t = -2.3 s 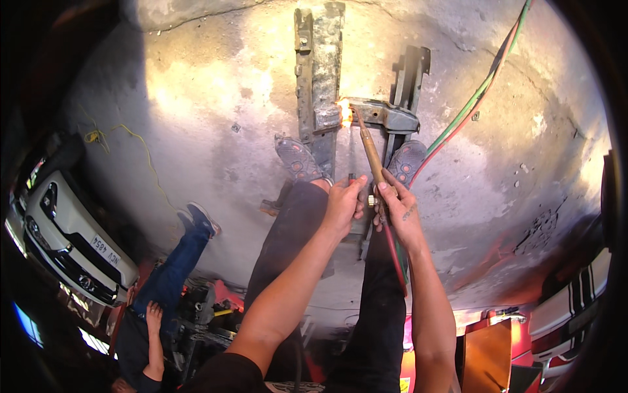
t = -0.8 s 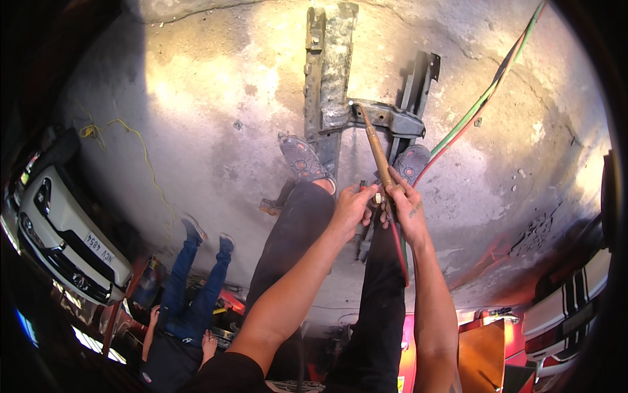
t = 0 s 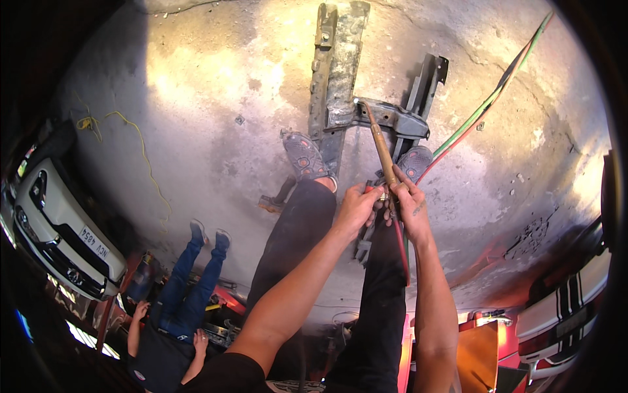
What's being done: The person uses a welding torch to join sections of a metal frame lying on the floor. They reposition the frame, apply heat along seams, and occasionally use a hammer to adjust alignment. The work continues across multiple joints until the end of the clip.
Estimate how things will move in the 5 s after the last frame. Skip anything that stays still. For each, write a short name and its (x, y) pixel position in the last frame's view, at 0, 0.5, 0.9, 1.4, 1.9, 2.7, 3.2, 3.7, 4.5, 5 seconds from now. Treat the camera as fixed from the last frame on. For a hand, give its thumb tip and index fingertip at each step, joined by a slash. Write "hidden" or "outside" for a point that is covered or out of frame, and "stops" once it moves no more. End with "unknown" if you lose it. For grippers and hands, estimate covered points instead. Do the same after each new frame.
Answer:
right hand: (395, 185)/(394, 169) (394, 185)/(394, 169) (395, 187)/(394, 171) (394, 188)/(394, 172) (393, 188)/(393, 173) (388, 197)/(394, 174) unknown

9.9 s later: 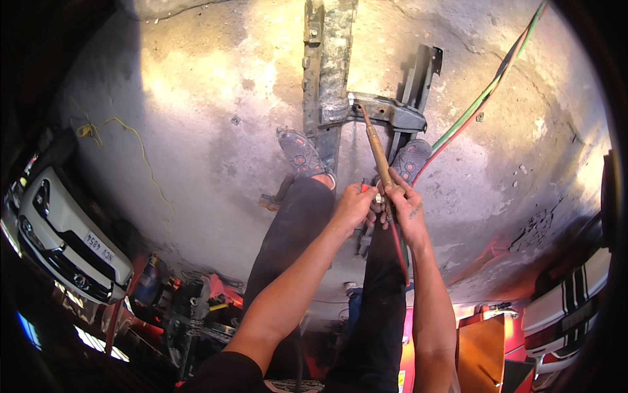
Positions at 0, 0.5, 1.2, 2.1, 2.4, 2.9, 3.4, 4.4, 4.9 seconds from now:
left hand: (375, 186)/(375, 195) (373, 186)/(374, 194) (372, 187)/(372, 194) (373, 189)/(369, 192) (374, 189)/(368, 192) (372, 188)/(366, 188) stops
right hand: (389, 188)/(390, 172) (388, 190)/(388, 174) (388, 192)/(388, 176) (384, 195)/(386, 179) (384, 197)/(384, 182) stops

